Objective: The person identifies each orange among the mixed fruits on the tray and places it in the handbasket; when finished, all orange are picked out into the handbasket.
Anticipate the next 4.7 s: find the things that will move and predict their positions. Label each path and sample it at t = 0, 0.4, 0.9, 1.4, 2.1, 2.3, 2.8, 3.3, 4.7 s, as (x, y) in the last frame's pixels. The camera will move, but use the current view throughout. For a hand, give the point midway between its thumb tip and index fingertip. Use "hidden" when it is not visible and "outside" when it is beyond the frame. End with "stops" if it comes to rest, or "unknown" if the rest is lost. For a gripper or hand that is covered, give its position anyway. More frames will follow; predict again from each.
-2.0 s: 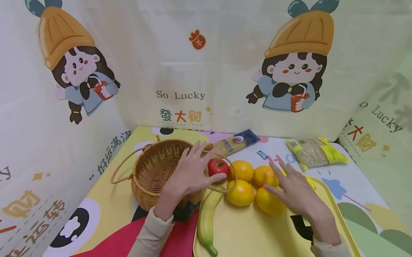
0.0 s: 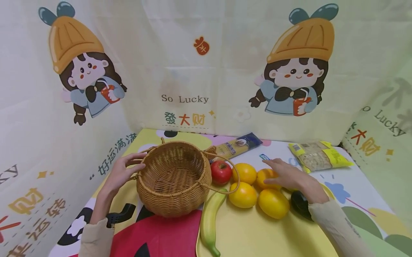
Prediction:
orange: (268, 179) (268, 179) (268, 180) (268, 180) (271, 174) (270, 170) (253, 160) (222, 151) (166, 163)
right hand: (263, 172) (261, 179) (261, 182) (260, 182) (263, 175) (262, 170) (246, 160) (213, 151) (155, 166)

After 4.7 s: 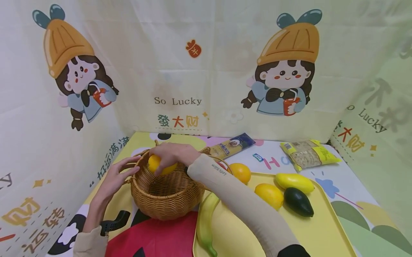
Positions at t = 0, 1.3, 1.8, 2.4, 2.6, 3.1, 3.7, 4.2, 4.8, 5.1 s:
orange: (162, 164) (166, 169) (166, 168) (163, 177) stops
right hand: (150, 168) (155, 172) (155, 170) (155, 165) (156, 164) (161, 162) (185, 160) (208, 161) (233, 170) (245, 177)

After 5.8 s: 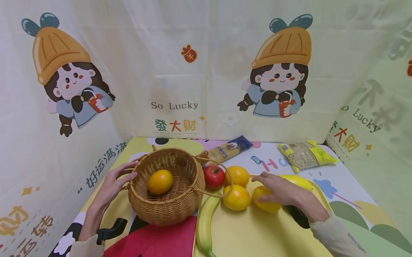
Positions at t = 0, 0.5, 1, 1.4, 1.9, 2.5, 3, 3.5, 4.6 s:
yellowish orange: (267, 199) (267, 199) (267, 199) (266, 200) (266, 200) (266, 200) (262, 186) (239, 173) (185, 162)
right hand: (255, 193) (258, 201) (258, 203) (257, 205) (257, 206) (257, 204) (253, 189) (231, 175) (174, 166)

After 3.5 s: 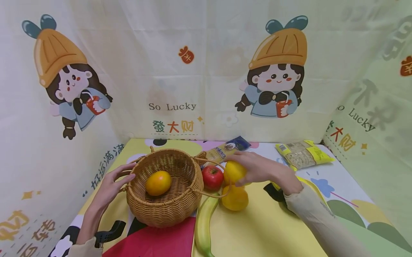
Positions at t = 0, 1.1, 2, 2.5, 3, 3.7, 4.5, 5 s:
yellowish orange: (238, 173) (183, 162) (171, 163) (172, 168) (175, 171) (171, 176) stops
right hand: (229, 175) (173, 167) (160, 167) (161, 172) (162, 172) (162, 172) (159, 169) (181, 155)

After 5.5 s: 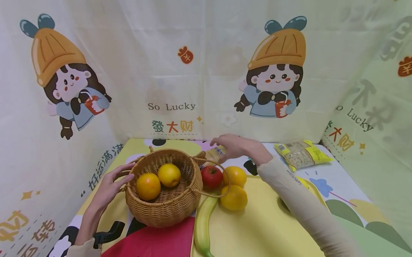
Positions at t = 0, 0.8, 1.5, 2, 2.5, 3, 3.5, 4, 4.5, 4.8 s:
orange: (234, 176) (234, 176) (235, 177) (235, 178) (235, 178) (239, 164) (222, 155) (189, 159) (178, 165) (176, 172)
right hand: (214, 156) (231, 174) (226, 179) (225, 181) (226, 180) (229, 164) (211, 157) (177, 160) (164, 169) (163, 176)

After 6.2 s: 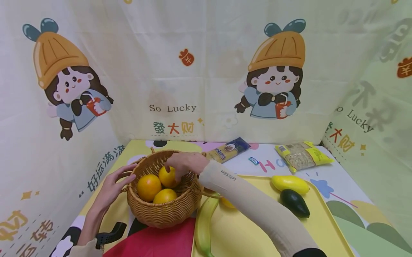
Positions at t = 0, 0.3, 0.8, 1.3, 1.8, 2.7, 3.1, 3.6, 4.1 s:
orange: (228, 202) (228, 202) (228, 202) (228, 202) (228, 202) (228, 202) (226, 199) (231, 197) (233, 195)
right hand: (171, 179) (171, 179) (171, 177) (181, 168) (206, 169) (233, 186) (229, 200) (231, 200) (232, 200)

